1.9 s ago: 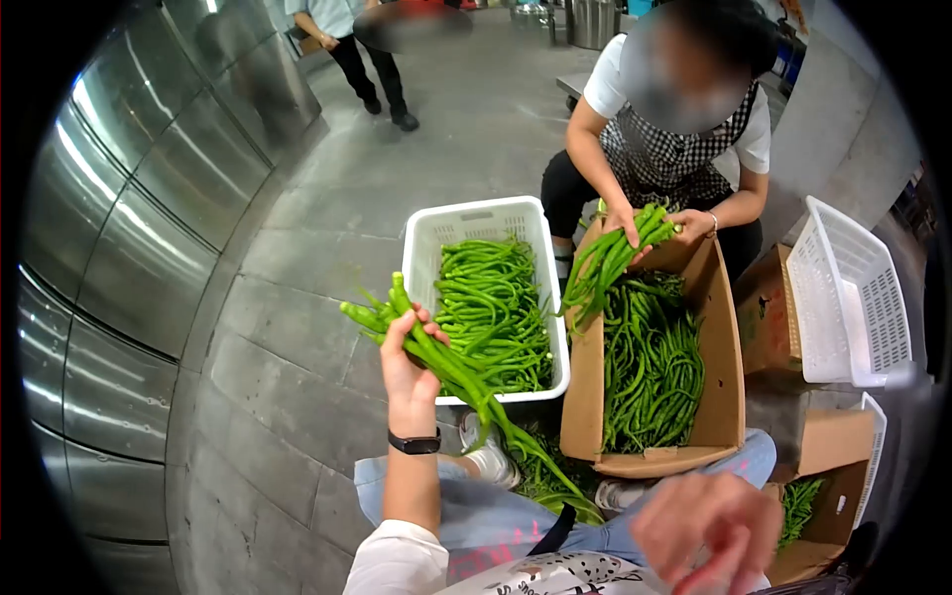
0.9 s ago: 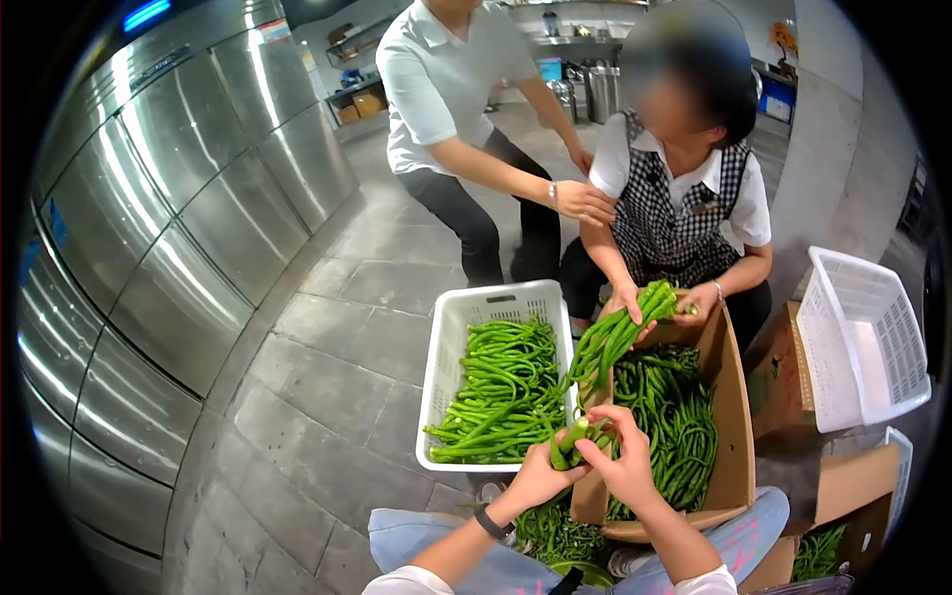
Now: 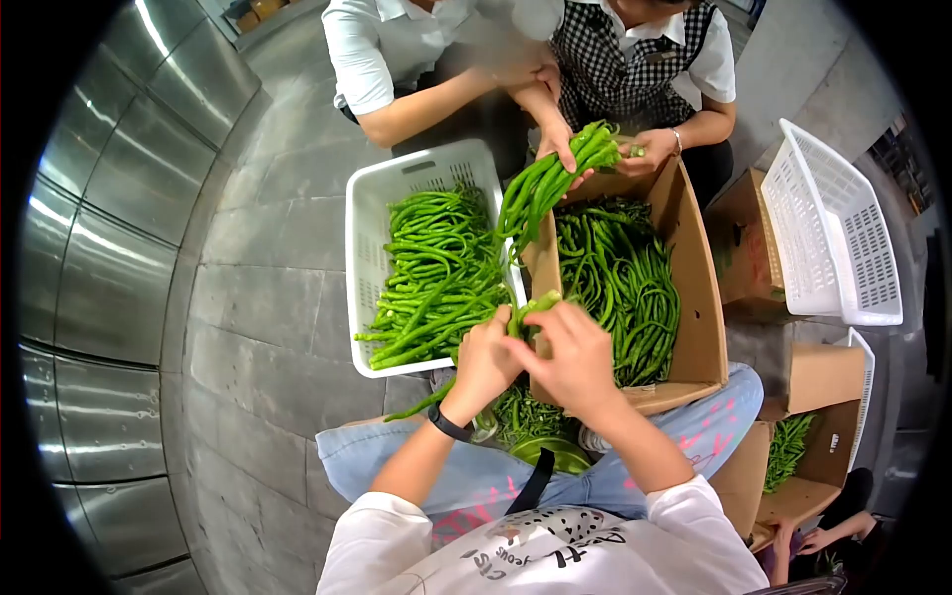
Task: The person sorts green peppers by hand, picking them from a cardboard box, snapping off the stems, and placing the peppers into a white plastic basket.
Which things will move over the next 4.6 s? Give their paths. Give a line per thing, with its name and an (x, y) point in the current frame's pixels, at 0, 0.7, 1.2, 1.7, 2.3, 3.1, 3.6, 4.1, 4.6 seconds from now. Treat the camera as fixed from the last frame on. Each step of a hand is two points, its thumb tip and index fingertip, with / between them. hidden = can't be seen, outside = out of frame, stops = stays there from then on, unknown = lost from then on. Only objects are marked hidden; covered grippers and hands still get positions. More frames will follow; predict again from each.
bunch of green peppers: (515, 321) (522, 324) (519, 321) (525, 328) (427, 318) (405, 317) (426, 274) (445, 264) hidden
left hand: (529, 343)/(510, 314) (531, 343)/(516, 314) (530, 341)/(518, 312) (539, 345)/(530, 320) (378, 272)/(385, 263) (352, 283)/(358, 272) (380, 259)/(389, 261) (398, 251)/(414, 257) (456, 223)/(459, 221)
right hand: (514, 341)/(539, 327) (556, 321)/(553, 330) (569, 310)/(563, 306) (567, 307)/(551, 314) (563, 353)/(557, 351) (574, 365)/(567, 355) (632, 343)/(628, 339) (642, 324)/(637, 322) (622, 327)/(619, 326)

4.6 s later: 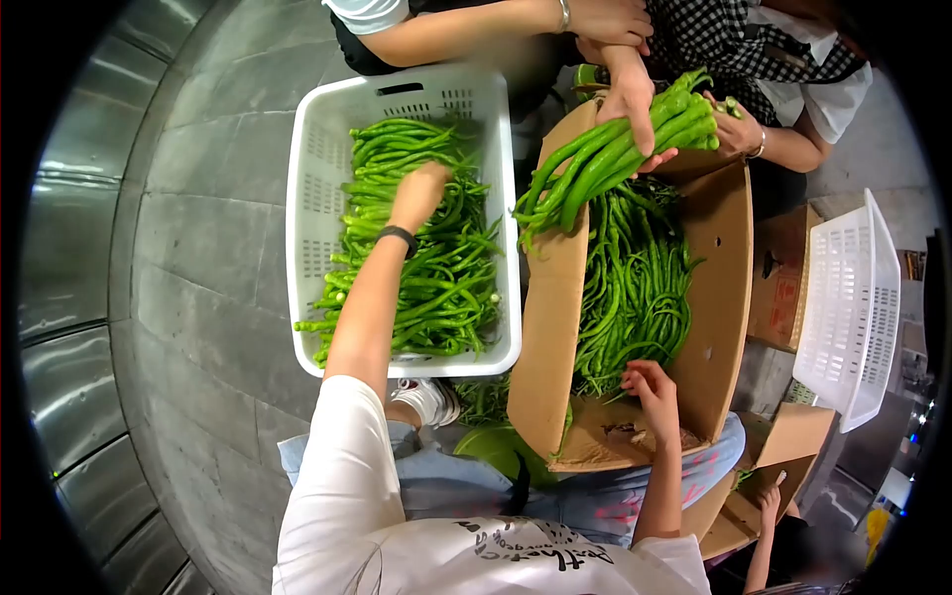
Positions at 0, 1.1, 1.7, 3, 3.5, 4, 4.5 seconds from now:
bunch of green peppers: hidden hidden hidden hidden (636, 318) (687, 373) (483, 492)
left hand: (441, 178)/(445, 174) (457, 177)/(454, 175) (425, 232)/(415, 232) (463, 439)/(467, 411) (462, 437)/(464, 409) (486, 449)/(479, 434) (534, 545)/(528, 473)
right hand: (635, 373)/(631, 366) (620, 380)/(621, 374) (618, 290)/(640, 273) (566, 327)/(552, 318) (629, 331)/(627, 316) (727, 396)/(735, 376) (497, 517)/(526, 483)

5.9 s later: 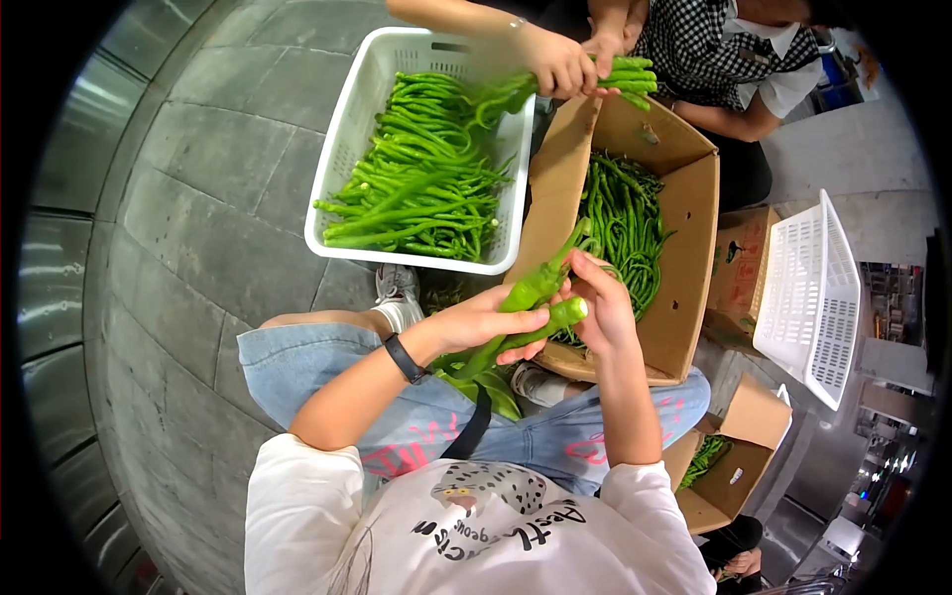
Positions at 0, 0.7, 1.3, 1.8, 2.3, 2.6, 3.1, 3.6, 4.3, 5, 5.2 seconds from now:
bunch of green peppers: (521, 309) (527, 309) (523, 304) (405, 217) (408, 165) (430, 138) (436, 156) hidden hidden hidden hidden
long green pepper: hidden hidden hidden hidden hidden hidden hidden hidden (582, 307) (469, 195) (479, 209)
left hand: (546, 313)/(567, 300) (556, 321)/(554, 316) (554, 310)/(552, 308) (325, 152)/(342, 166) (340, 154)/(355, 147) (375, 123)/(380, 119) (388, 132)/(395, 132) (429, 142)/(413, 135) (566, 237)/(593, 263) (477, 184)/(498, 192) (490, 202)/(502, 209)
right hand: (580, 254)/(557, 263) (597, 309)/(595, 281) (623, 271)/(612, 287) (591, 314)/(601, 317) (612, 321)/(620, 325) (629, 329)/(635, 332) (618, 280)/(624, 286) (569, 277)/(567, 271) (547, 415)/(533, 401) (563, 283)/(556, 279) (589, 285)/(581, 278)

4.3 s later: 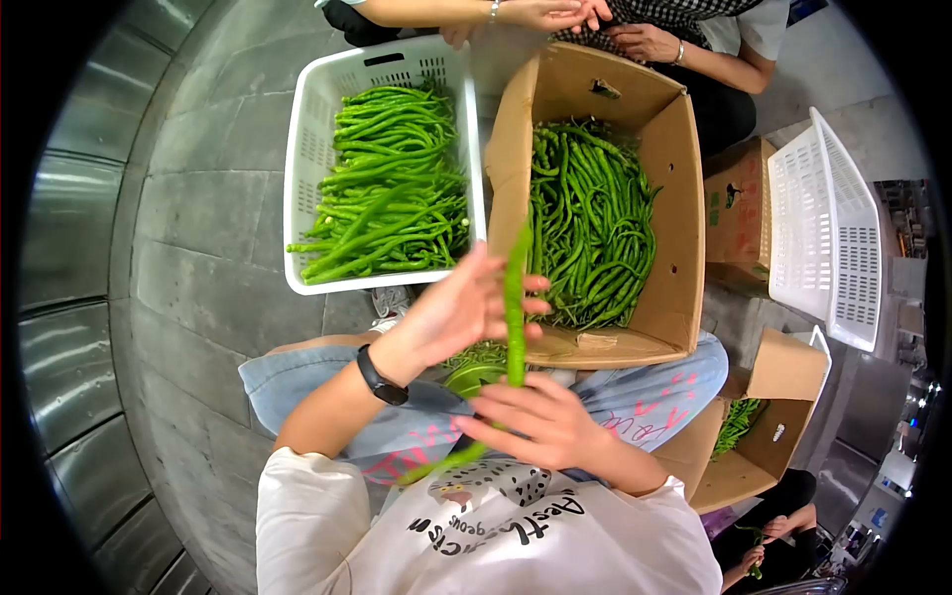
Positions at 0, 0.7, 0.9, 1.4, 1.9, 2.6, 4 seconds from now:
long green pepper: (515, 312) (384, 221) (397, 232) (414, 265) (420, 280) (431, 299) (459, 334)
pair of long green peppers: hidden hidden (566, 269) (670, 276) (431, 310) (448, 313) (456, 352)
left hand: (481, 241)/(529, 258) (387, 208)/(414, 208) (405, 222)/(422, 225) (400, 222)/(440, 213) (442, 267)/(446, 234) (461, 300)/(473, 301) (500, 353)/(493, 360)
right hand: (498, 429)/(470, 420) (548, 268)/(540, 264) (572, 266)/(563, 259) (675, 227)/(677, 198) (436, 284)/(439, 232) (491, 254)/(493, 263) (462, 277)/(464, 303)

